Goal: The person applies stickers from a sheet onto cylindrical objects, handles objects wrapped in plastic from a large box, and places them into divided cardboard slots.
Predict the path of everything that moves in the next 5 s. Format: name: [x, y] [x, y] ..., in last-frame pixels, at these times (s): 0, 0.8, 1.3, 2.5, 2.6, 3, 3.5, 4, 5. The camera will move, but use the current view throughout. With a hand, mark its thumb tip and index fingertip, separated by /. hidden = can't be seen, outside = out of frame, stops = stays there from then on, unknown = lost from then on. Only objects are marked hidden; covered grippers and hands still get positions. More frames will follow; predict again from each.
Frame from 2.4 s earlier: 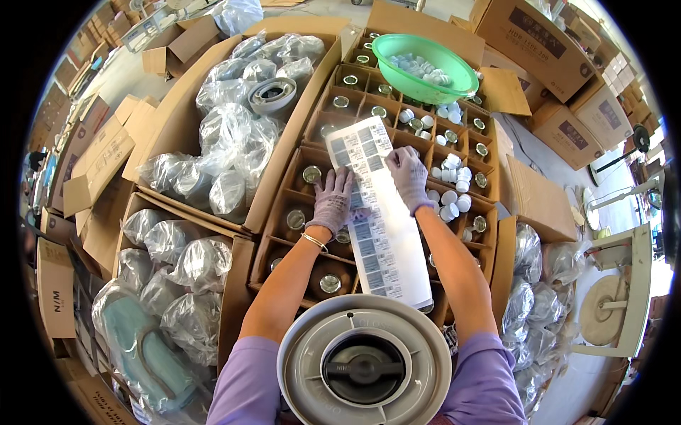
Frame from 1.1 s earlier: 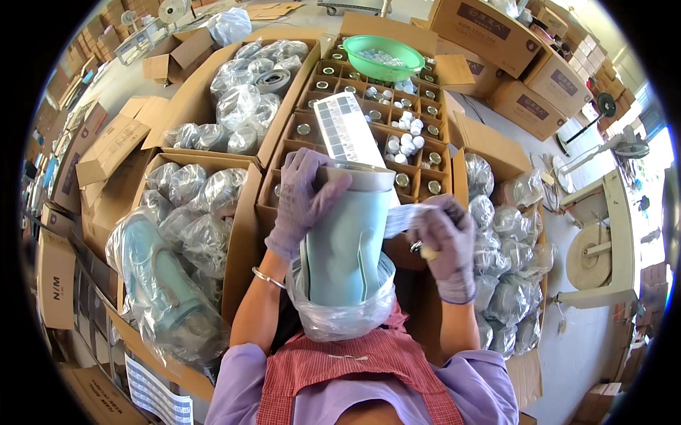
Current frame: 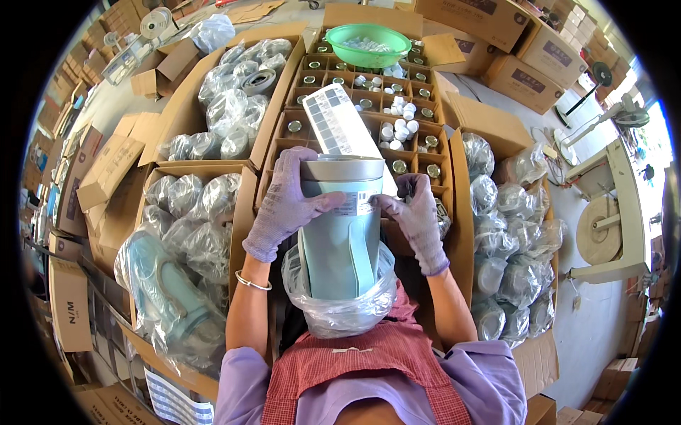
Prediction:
light blue thermos jug in plastic bag: [340, 239] [351, 236] [335, 228] [189, 120] stops
left hand: [343, 204]/[314, 160] [313, 239]/[319, 209] [325, 247]/[334, 231] [202, 129]/[196, 138] [207, 132]/[199, 141] [224, 125]/[212, 108] [216, 102]/[219, 106] [223, 115]/[228, 113] [225, 110]/[229, 112]
right hand: [381, 195]/[400, 183] [352, 147]/[365, 146] [347, 146]/[344, 149] [235, 124]/[232, 111] [239, 135]/[232, 130] [236, 130]/[237, 129] [242, 116]/[243, 113] [238, 116]/[237, 111] [283, 133]/[276, 128]

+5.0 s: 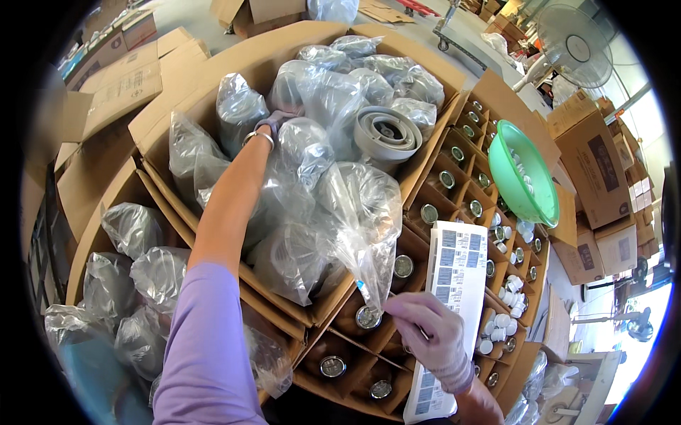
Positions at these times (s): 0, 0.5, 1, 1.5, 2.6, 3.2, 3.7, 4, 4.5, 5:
pink thermos jug in plastic bag: [328, 104] [321, 98] [296, 57] hidden hidden hidden hidden hidden hidden hidden
white sheet of stickers: [454, 297] [454, 297] [454, 297] [454, 329] [454, 300] stops
left hand: [297, 115]/[301, 120] [294, 116]/[301, 120] [297, 97]/[295, 84] [263, 44]/[297, 9] outside outside outside outside outside outside
right hand: [400, 313]/[396, 301] [385, 380]/[388, 368] [376, 381]/[372, 355] [463, 323]/[449, 295] outside outside outside outside outside outside

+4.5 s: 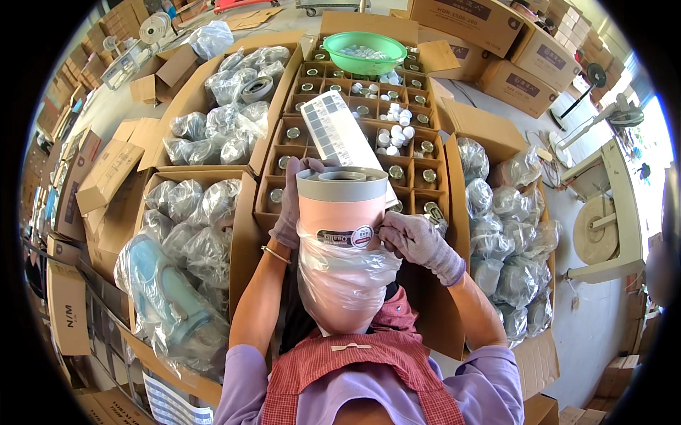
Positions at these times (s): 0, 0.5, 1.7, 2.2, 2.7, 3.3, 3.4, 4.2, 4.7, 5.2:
pink thermos jug in plastic bag: [343, 246] [354, 253] [350, 237] [355, 241] [352, 236] [351, 238] [350, 238] [354, 240] [329, 247] [326, 228]
small yellow-handled knife: [385, 236] hidden [433, 232] [395, 226] [403, 216] [397, 226] [391, 238] [397, 262] hidden hidden
dark oval brand sticker: [346, 237] [456, 206] hidden hidden hidden hidden hidden hidden hidden hidden
blue and white barcode sticker: hidden hidden [372, 218] [372, 218] [372, 218] [366, 219] [365, 224] [378, 247] [435, 230] hidden
left hand: [290, 158]/[321, 168] [314, 228]/[318, 207] [346, 278]/[335, 243] [376, 300]/[379, 263] [382, 276]/[377, 262] [374, 309]/[372, 305] [373, 311]/[374, 304] [354, 316]/[349, 311] [285, 299]/[287, 295] [244, 197]/[252, 200]
right hand: [382, 231]/[382, 235] [450, 220]/[445, 235] [365, 290]/[370, 280] [373, 223]/[391, 218] [374, 220]/[384, 214] [370, 225]/[384, 223] [369, 230]/[381, 230] [383, 256]/[394, 252] [432, 231]/[439, 233] [430, 193]/[435, 195]

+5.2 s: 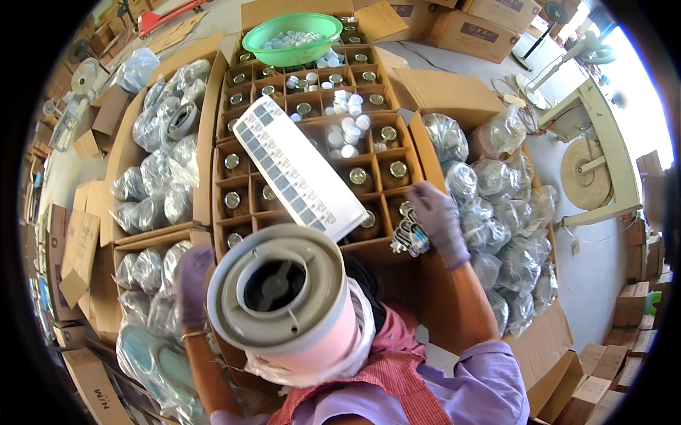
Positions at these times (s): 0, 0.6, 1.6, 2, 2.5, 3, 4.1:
pink thermos jug in plastic bag: [293, 306] [293, 306] [293, 306] [293, 306] [293, 306] [303, 293] [317, 327]
small yellow-handled knife: hidden hidden hidden hidden hidden [387, 191] [387, 279]
grey and white rectangular label: hidden hidden hidden hidden [269, 127] [342, 152] [325, 291]
left hand: [199, 261]/[209, 259] [305, 195]/[278, 168] [308, 194]/[283, 167] [307, 192]/[283, 166] [309, 193]/[283, 167] [213, 256]/[257, 212] [274, 313]/[251, 228]
right hand: [403, 198]/[410, 198] [277, 116]/[285, 114] [287, 116]/[287, 113] [287, 117]/[286, 115] [280, 125]/[283, 121] [372, 146]/[370, 150] [351, 285]/[352, 279]

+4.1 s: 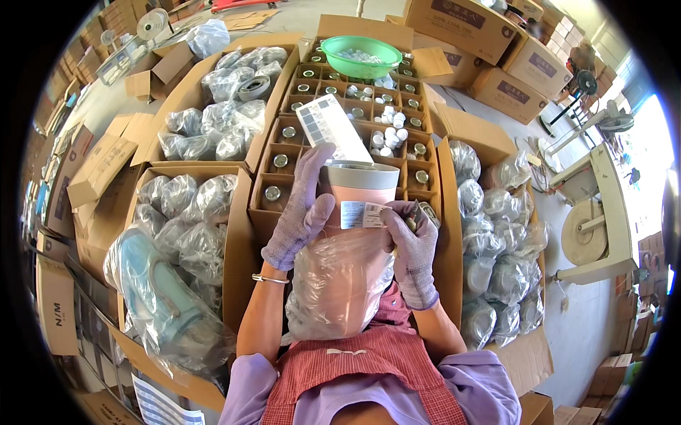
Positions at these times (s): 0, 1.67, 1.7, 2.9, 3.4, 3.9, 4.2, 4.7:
pink thermos jug in plastic bag: [346, 246] [330, 236] [335, 231] [518, 167] [523, 173] [493, 178] [497, 171] [493, 167]
light blue thermos jug in plastic bag: [470, 198] [470, 198] [470, 198] [470, 198] [470, 198] [470, 198] [470, 198] [456, 167]
left hand: [332, 198]/[326, 148] [229, 145]/[245, 146] [235, 139]/[251, 142] [427, 193]/[427, 183] [422, 215]/[425, 200] [406, 230]/[402, 220] [404, 234]/[400, 226] [410, 229]/[403, 222]
right hand: [385, 212]/[386, 210] [415, 260]/[407, 253] [417, 266]/[410, 258] [501, 187]/[505, 188] [516, 197]/[518, 192] [465, 189]/[465, 193] [482, 182]/[482, 185] [439, 194]/[439, 194]

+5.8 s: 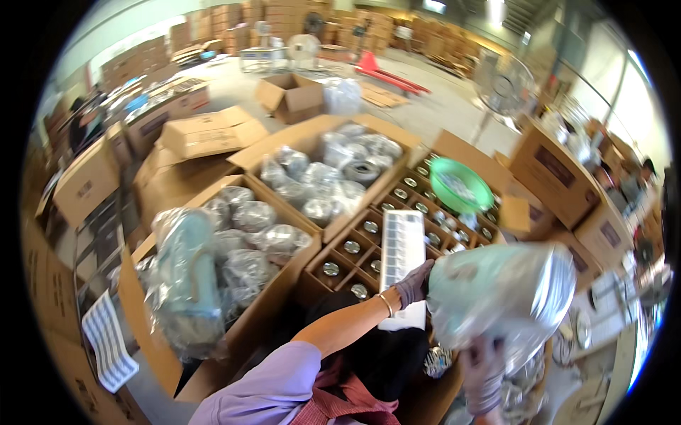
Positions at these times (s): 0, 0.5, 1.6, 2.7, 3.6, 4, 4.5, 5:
light blue thermos jug in plastic bag: [498, 295] [392, 338] [377, 331] [374, 331] [397, 348] [392, 341] [389, 339] [386, 337]
small yellow-handled knife: hidden hidden hidden hidden hidden [433, 375] [430, 354] [422, 357]
left hand: [433, 258]/[443, 267] [382, 304]/[396, 288] [379, 242]/[392, 274] [377, 263]/[394, 267] [343, 373]/[363, 356] [364, 388]/[378, 376] [379, 396]/[396, 383] [373, 396]/[388, 389]
right hand: [462, 350]/[467, 338] [459, 320]/[467, 308] [430, 342]/[435, 329] [375, 378]/[381, 376] [452, 365]/[447, 366] [441, 353]/[435, 355] [418, 348]/[426, 348] [412, 342]/[421, 351]

